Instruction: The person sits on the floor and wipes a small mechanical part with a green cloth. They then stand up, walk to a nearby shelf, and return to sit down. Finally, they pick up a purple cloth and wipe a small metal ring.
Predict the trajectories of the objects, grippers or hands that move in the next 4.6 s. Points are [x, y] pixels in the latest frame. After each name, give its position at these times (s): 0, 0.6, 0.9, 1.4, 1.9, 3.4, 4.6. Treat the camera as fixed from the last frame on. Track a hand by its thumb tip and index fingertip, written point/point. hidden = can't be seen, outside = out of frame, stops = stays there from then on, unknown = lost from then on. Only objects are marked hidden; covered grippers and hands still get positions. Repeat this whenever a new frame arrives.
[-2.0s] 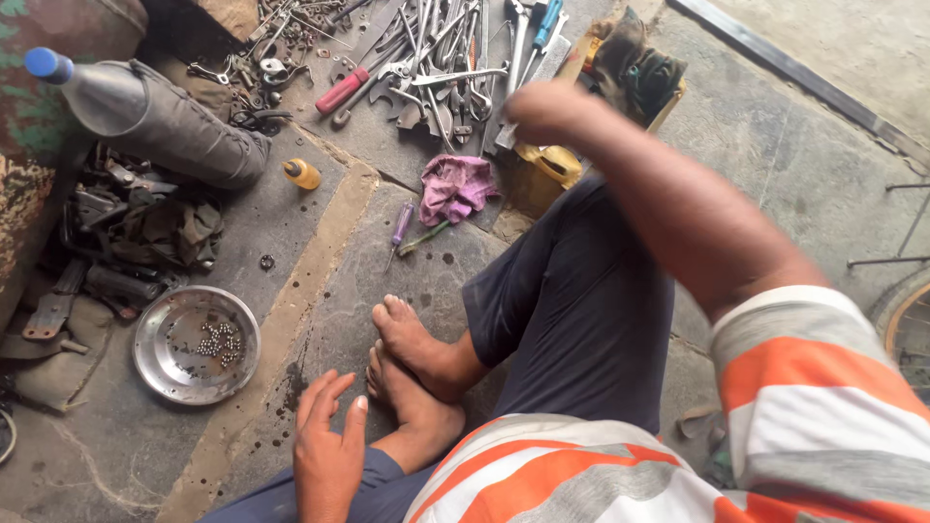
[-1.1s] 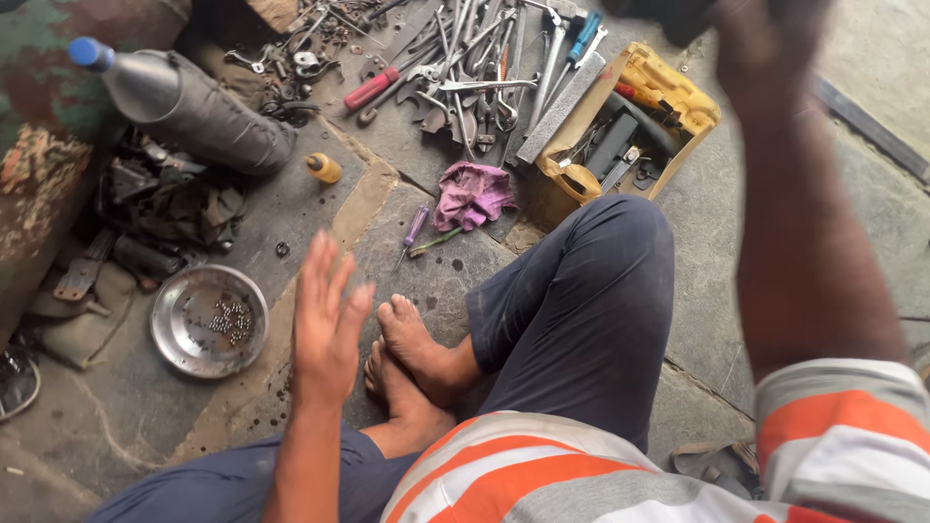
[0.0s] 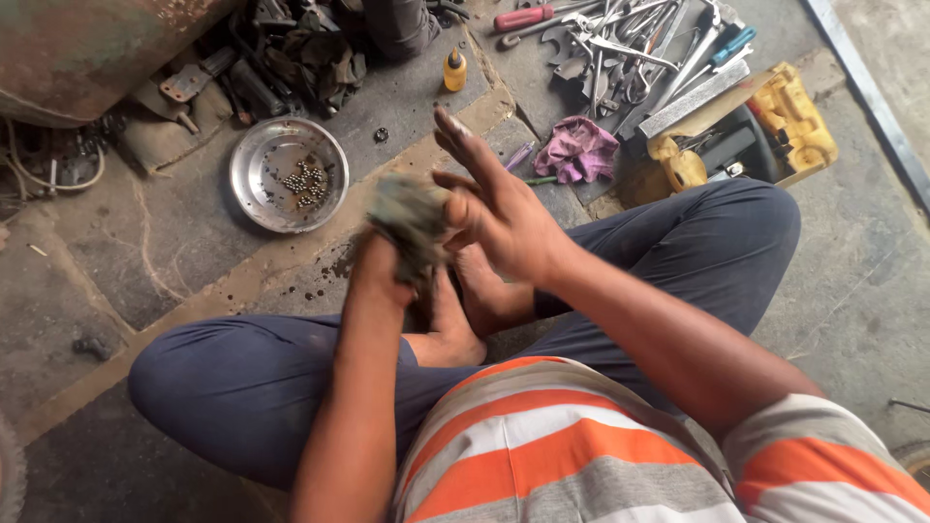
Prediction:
dirty green cloth: [408, 225] [437, 212] [404, 226] [452, 205] [454, 192] [484, 223] [532, 226]
left hand: [398, 182]/[417, 176] [391, 221]/[429, 204] [346, 205]/[400, 174] [429, 211]/[437, 193] [458, 198]/[466, 194] [524, 229]/[520, 259] [524, 228]/[534, 202]
right hand: [440, 201]/[447, 111] [391, 321]/[385, 216] [460, 238]/[460, 178] [467, 280]/[473, 272] [467, 201]/[464, 142] [515, 178]/[477, 176] [507, 202]/[475, 189]

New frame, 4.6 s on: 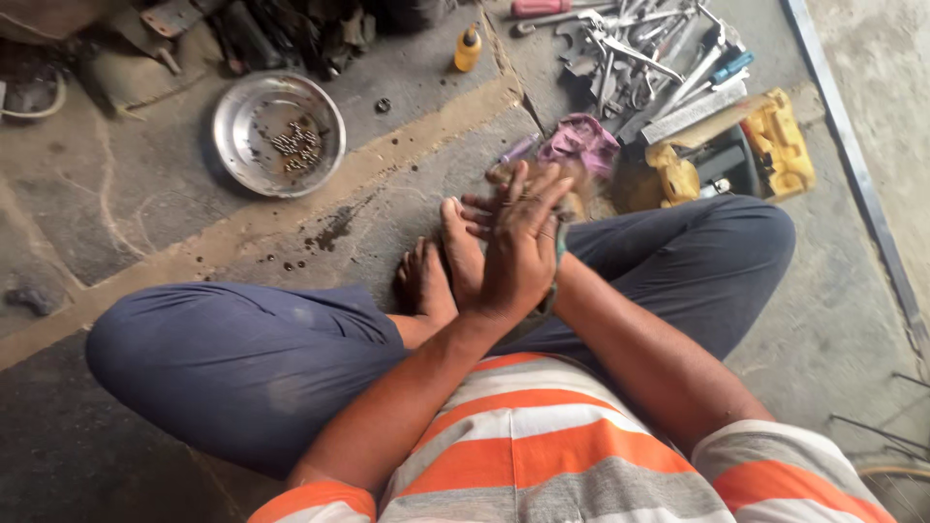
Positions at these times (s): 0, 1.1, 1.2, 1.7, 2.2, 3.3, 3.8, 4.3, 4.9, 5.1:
dirty green cloth: [557, 218] [512, 204] [511, 208] [482, 185] [491, 216] [478, 206] [523, 214] [464, 196] [505, 226] [427, 192]
left hand: [547, 219]/[561, 194] [508, 204]/[516, 211] [534, 228]/[532, 236] [483, 216]/[469, 165] [490, 217]/[487, 201] [483, 209]/[494, 204] [516, 205]/[485, 198] [448, 181]/[458, 182] [484, 203]/[482, 218] [423, 165]/[436, 175]
right hand: [521, 193]/[488, 177] [582, 174]/[494, 166] [567, 179]/[494, 186] [563, 208]/[567, 143] [508, 266]/[498, 203] [504, 284]/[497, 251] [503, 268]/[493, 236] [480, 293]/[469, 255] [478, 307]/[460, 282] [467, 300]/[464, 235]

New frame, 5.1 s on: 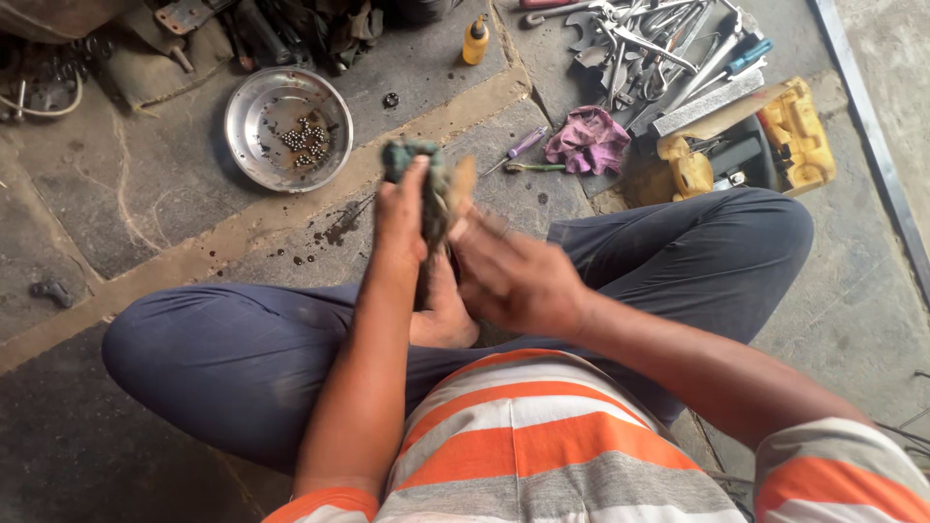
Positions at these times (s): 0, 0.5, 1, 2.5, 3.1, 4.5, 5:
dirty green cloth: [429, 186] [512, 235] [537, 289] [511, 179] [521, 181] [513, 154] [549, 208]
left hand: [424, 158]/[437, 168] [544, 254]/[527, 249] [535, 234]/[540, 219] [447, 178]/[460, 183] [438, 183]/[438, 183] [511, 41]/[491, 61] [601, 167]/[591, 157]
right hand: [467, 294]/[464, 229] [502, 199]/[491, 182] [511, 205]/[503, 155] [560, 137]/[554, 134] [596, 129]/[592, 129] [549, 237]/[541, 242] [556, 132]/[540, 100]

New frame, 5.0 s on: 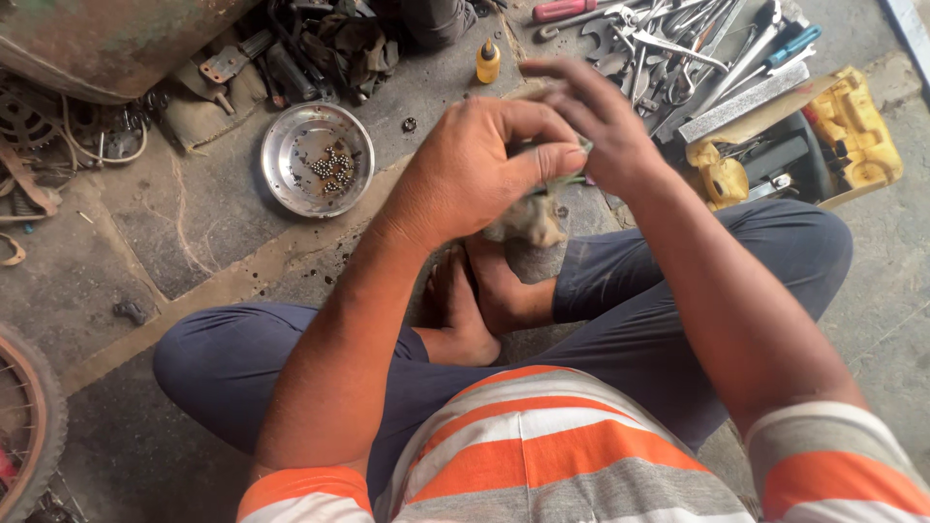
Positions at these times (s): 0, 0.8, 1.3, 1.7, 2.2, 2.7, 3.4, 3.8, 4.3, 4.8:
dirty green cloth: [530, 203] [586, 172] [446, 227] [567, 254] [573, 258] [577, 261] [566, 255] [548, 268] [541, 284] [549, 275]
left hand: [576, 159]/[569, 149] [515, 189]/[522, 184] [428, 161]/[427, 162] [585, 233]/[577, 227] [611, 224]/[608, 225] [598, 229]/[599, 223] [584, 231]/[592, 215] [575, 247]/[580, 227] [574, 246]/[574, 242] [564, 235]/[566, 236]
right hand: [547, 125]/[530, 95] [623, 125]/[579, 147] [780, 92]/[701, 67] [748, 132]/[655, 92] [782, 184]/[690, 101] [788, 186]/[700, 107] [652, 382]/[666, 256] [590, 385]/[574, 286] [582, 381]/[578, 290] [591, 385]/[574, 293]

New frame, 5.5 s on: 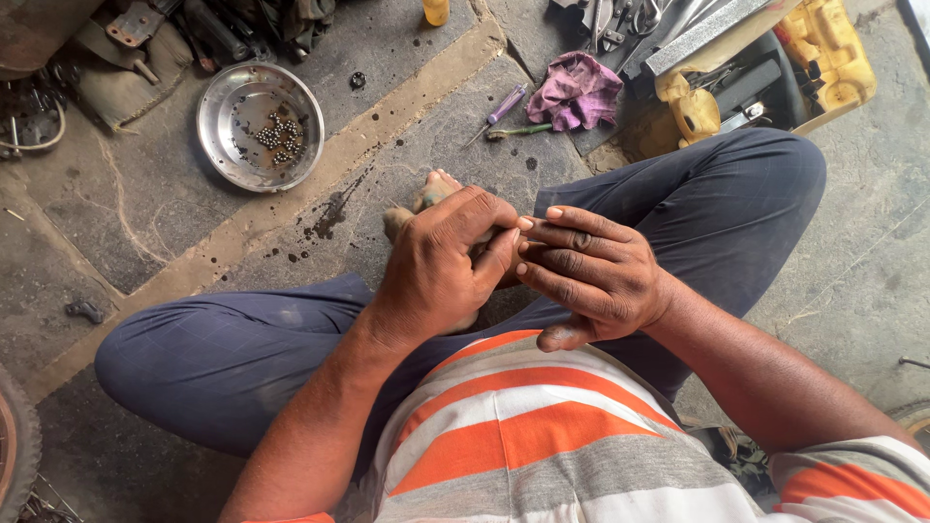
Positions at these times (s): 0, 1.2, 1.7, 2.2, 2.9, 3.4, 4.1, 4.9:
dirty green cloth: [429, 215] [489, 271] [493, 284] [497, 260] [500, 266] [497, 278] [523, 277] [313, 235]
left hand: [514, 232]/[507, 227] [515, 257]/[509, 246] [517, 256]/[509, 246] [513, 235]/[511, 229] [508, 243]/[492, 240] [510, 251]/[505, 237] [535, 257]/[560, 223] [332, 248]/[327, 219]
right hand: [533, 351]/[525, 265] [535, 362]/[523, 279] [552, 364]/[527, 287] [537, 344]/[516, 275] [538, 243]/[534, 224] [524, 244]/[525, 221] [570, 230]/[567, 225] [768, 238]/[772, 237]

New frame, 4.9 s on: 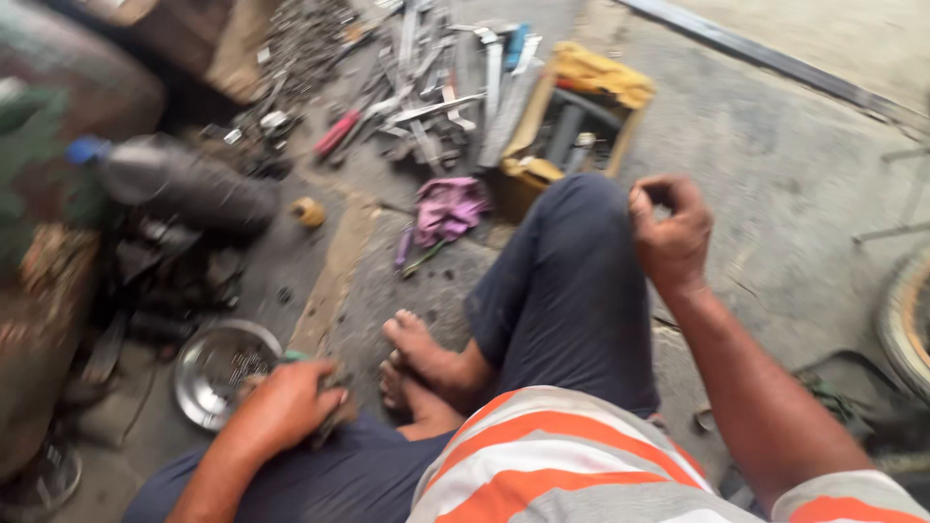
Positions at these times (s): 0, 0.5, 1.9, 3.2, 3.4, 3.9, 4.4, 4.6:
dirty green cloth: [323, 395] [187, 238] outside outside outside outside outside outside
left hand: [341, 396]/[328, 376] [173, 261]/[172, 256] outside outside outside outside outside [495, 228]/[489, 211]
right hand: [640, 191]/[642, 188] [505, 3]/[508, 4] outside outside outside outside outside outside

